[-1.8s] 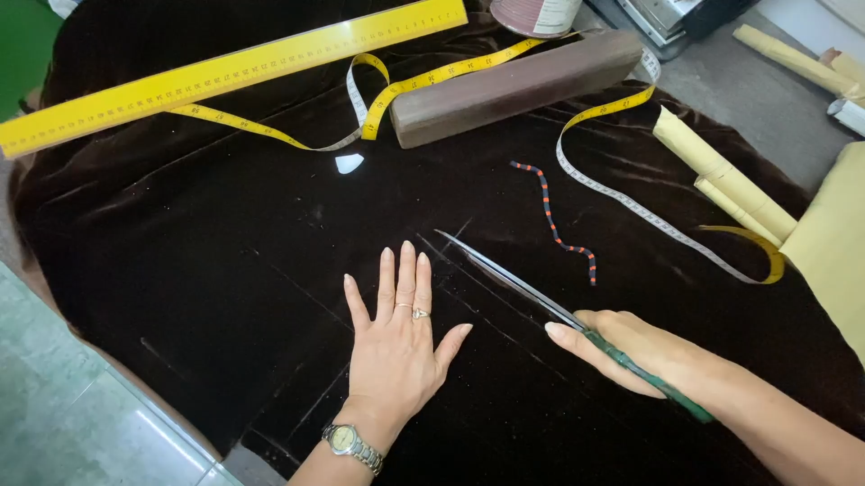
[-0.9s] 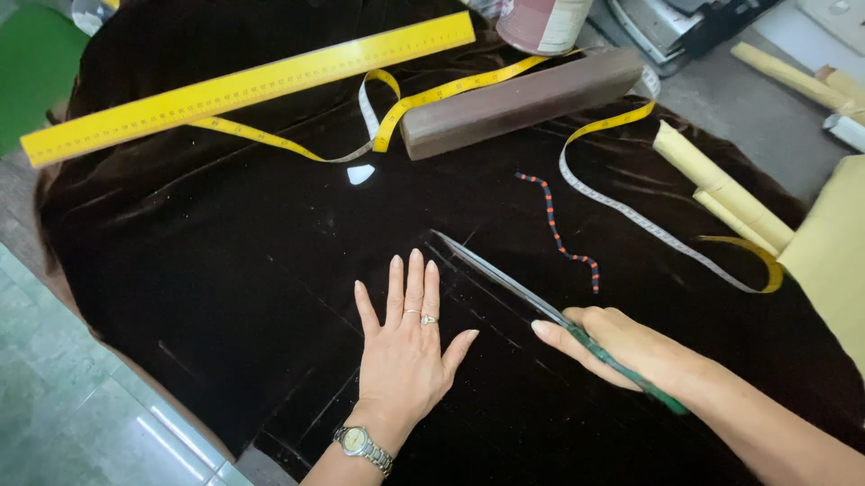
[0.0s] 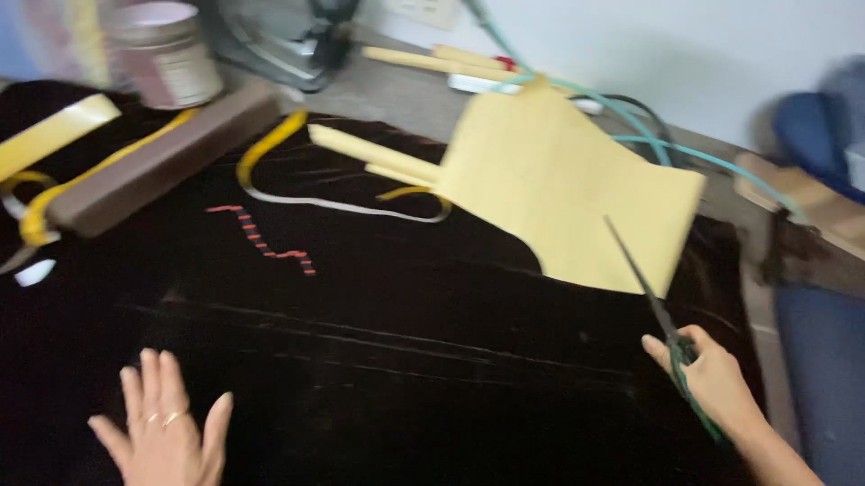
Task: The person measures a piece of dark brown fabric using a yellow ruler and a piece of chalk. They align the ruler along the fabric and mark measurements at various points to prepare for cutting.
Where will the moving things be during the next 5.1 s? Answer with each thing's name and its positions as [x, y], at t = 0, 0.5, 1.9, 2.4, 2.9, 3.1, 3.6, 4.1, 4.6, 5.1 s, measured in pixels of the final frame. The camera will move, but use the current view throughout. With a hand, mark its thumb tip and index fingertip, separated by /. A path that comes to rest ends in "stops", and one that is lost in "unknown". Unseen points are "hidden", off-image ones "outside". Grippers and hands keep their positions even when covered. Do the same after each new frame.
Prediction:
green-handled scissors: [662, 321] [815, 377] hidden hidden hidden hidden hidden hidden hidden hidden
white tailor's chalk: [35, 273] [35, 273] [35, 273] [35, 273] [35, 273] [35, 273] [41, 269] outside outside [66, 377]
red and dark striped fabric strip: [258, 242] [258, 242] [258, 242] [258, 242] [258, 242] [258, 242] [258, 242] [258, 242] [274, 229] [401, 154]
left hand: [229, 400]/[164, 356] [330, 433]/[278, 390] [356, 477]/[305, 440] outside outside/[7, 389] outside/[8, 305] [37, 276]/[25, 271] outside outside [47, 390]/[66, 359]
right hand: [647, 344]/[670, 359] [798, 390]/[840, 397] [737, 335]/[745, 329] unknown

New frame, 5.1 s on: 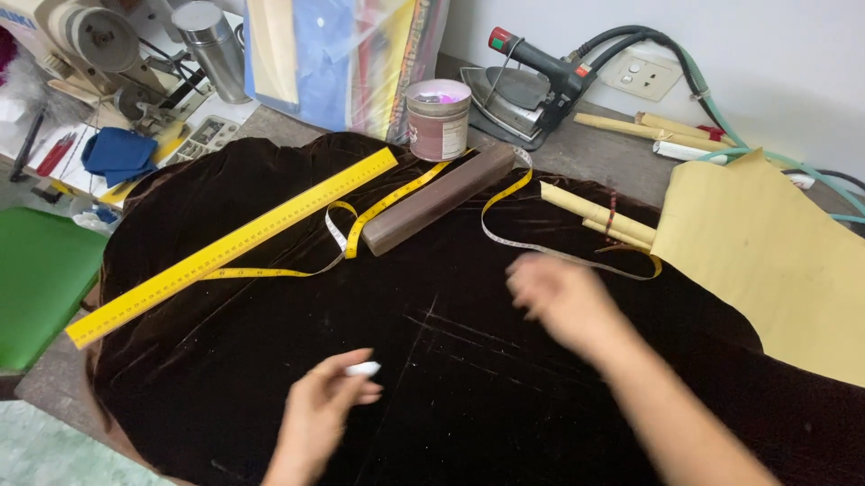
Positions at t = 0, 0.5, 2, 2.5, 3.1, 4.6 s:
white tailor's chalk: [362, 369] [433, 396] [684, 396] [731, 421] [853, 463] hidden
large dark brown velvet fabric: [432, 273] [432, 273] [425, 272] [418, 271] [416, 260] [408, 263]
left hand: [362, 378]/[368, 355] [426, 410]/[416, 390] [289, 303]/[282, 300] [306, 250]/[289, 233] [372, 321]/[377, 291] [402, 285]/[394, 288]
right hand: [514, 283]/[508, 277] [434, 397]/[430, 399] [691, 397]/[681, 400] [735, 426]/[723, 421] [857, 463]/[842, 462] unknown

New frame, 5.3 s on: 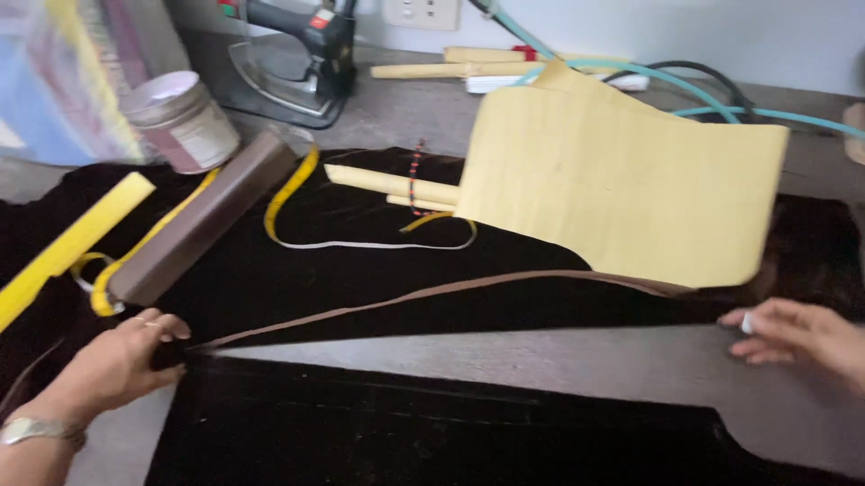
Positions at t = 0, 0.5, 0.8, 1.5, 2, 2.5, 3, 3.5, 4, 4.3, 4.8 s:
white tailor's chalk: [747, 323] [702, 331] [685, 316] [695, 330] [700, 349] [571, 333] [499, 329] [506, 329] [506, 329] [502, 331] [453, 339]
long yellow ruler: [34, 275] [34, 275] [34, 275] [34, 275] [34, 275] [34, 275] [34, 275] outside outside outside outside
left hand: [181, 372]/[186, 337] [164, 367]/[180, 337] [167, 344]/[176, 332] [119, 433]/[116, 403] [124, 472]/[102, 449] outside/[113, 475] outside/[83, 480] outside outside outside outside
right hand: [754, 320]/[748, 329] [709, 331]/[700, 340] [689, 316]/[684, 328] [703, 332]/[693, 331] [703, 351]/[694, 353] [573, 333]/[574, 339] [499, 329]/[505, 338] [507, 327]/[509, 340] [506, 328]/[509, 337] [502, 330]/[506, 340] [454, 346]/[456, 344]

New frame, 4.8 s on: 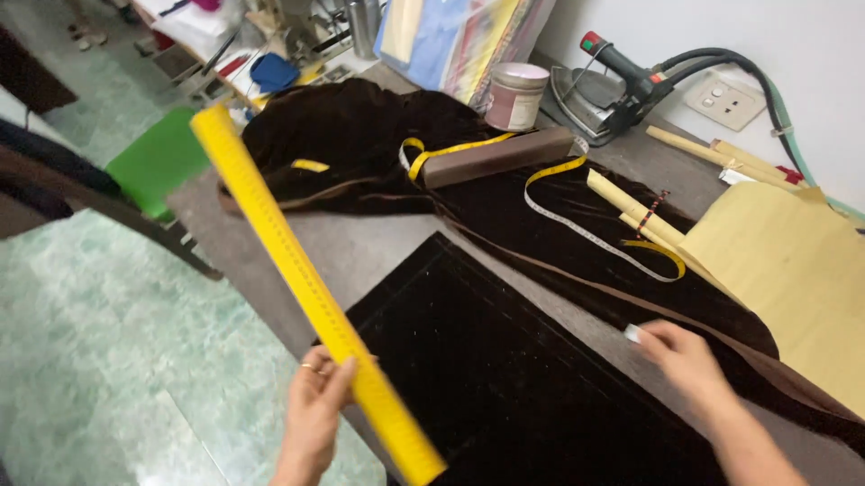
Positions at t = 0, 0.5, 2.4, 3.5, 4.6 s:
white tailor's chalk: [632, 333] [433, 400] [473, 233] [463, 234] [459, 236]
long yellow ruler: [308, 290] [318, 401] [370, 380] [355, 370] [354, 376]
left hand: [352, 361]/[350, 355] [425, 422]/[432, 422] [321, 416]/[321, 408] [336, 395]/[322, 375] [334, 399]/[322, 375]
right hand: [633, 337]/[629, 340] [426, 399]/[439, 405] [474, 234]/[478, 243] [462, 236]/[462, 237] [459, 235]/[461, 239]

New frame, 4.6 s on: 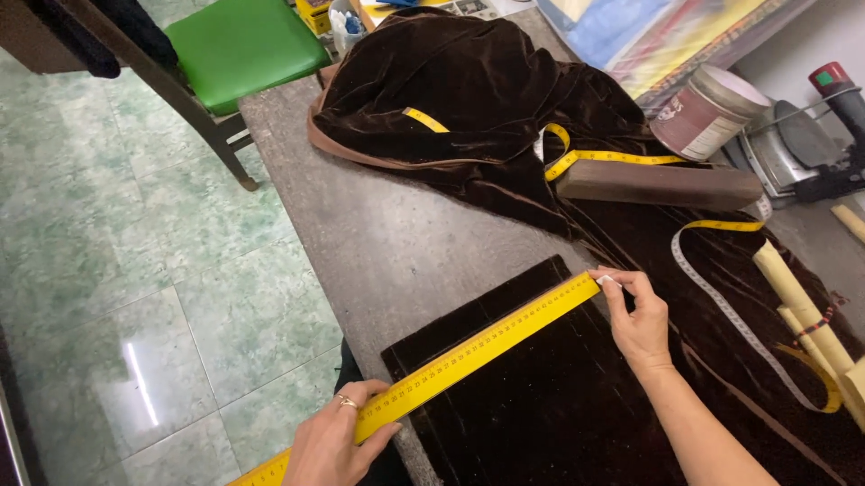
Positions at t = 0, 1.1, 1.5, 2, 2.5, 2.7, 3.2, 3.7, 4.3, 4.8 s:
left hand: [396, 426]/[386, 389] [393, 421]/[385, 384] [392, 422]/[384, 385] [395, 421]/[387, 383] [395, 421]/[386, 384] [396, 421]/[386, 383] [431, 413]/[435, 376] [500, 407]/[503, 359] [501, 411]/[502, 369] [499, 399]/[505, 366]

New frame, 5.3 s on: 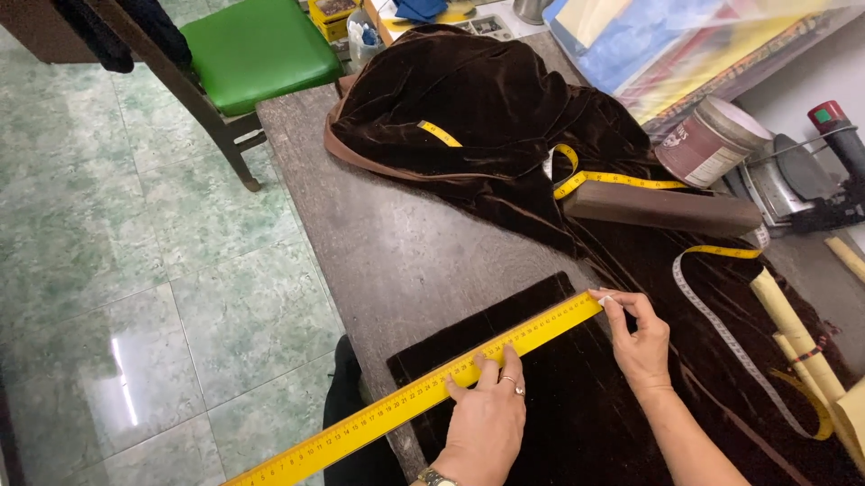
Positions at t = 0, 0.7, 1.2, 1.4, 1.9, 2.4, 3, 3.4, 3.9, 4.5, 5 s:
white tailor's chalk: [604, 301] [520, 293] [439, 318] [433, 322] [422, 337] [413, 349] [409, 362] [403, 366] [401, 372] [405, 372] hidden
left hand: [503, 408]/[512, 364] [507, 407]/[515, 361] [510, 402]/[513, 358] [511, 402]/[513, 361] [512, 405]/[516, 367] [512, 410]/[518, 385] [510, 414]/[516, 391] [509, 418]/[518, 394] [510, 415]/[515, 385] [506, 416]/[519, 379] [507, 417]/[515, 396]
right hand: [606, 301]/[602, 303] [514, 300]/[511, 293] [437, 321]/[443, 325] [433, 324]/[438, 327] [420, 341]/[424, 345] [413, 358]/[414, 357] [412, 367]/[408, 367] [408, 369]/[403, 373] [404, 374]/[401, 379] [406, 374]/[403, 377] [414, 371]/[414, 375]

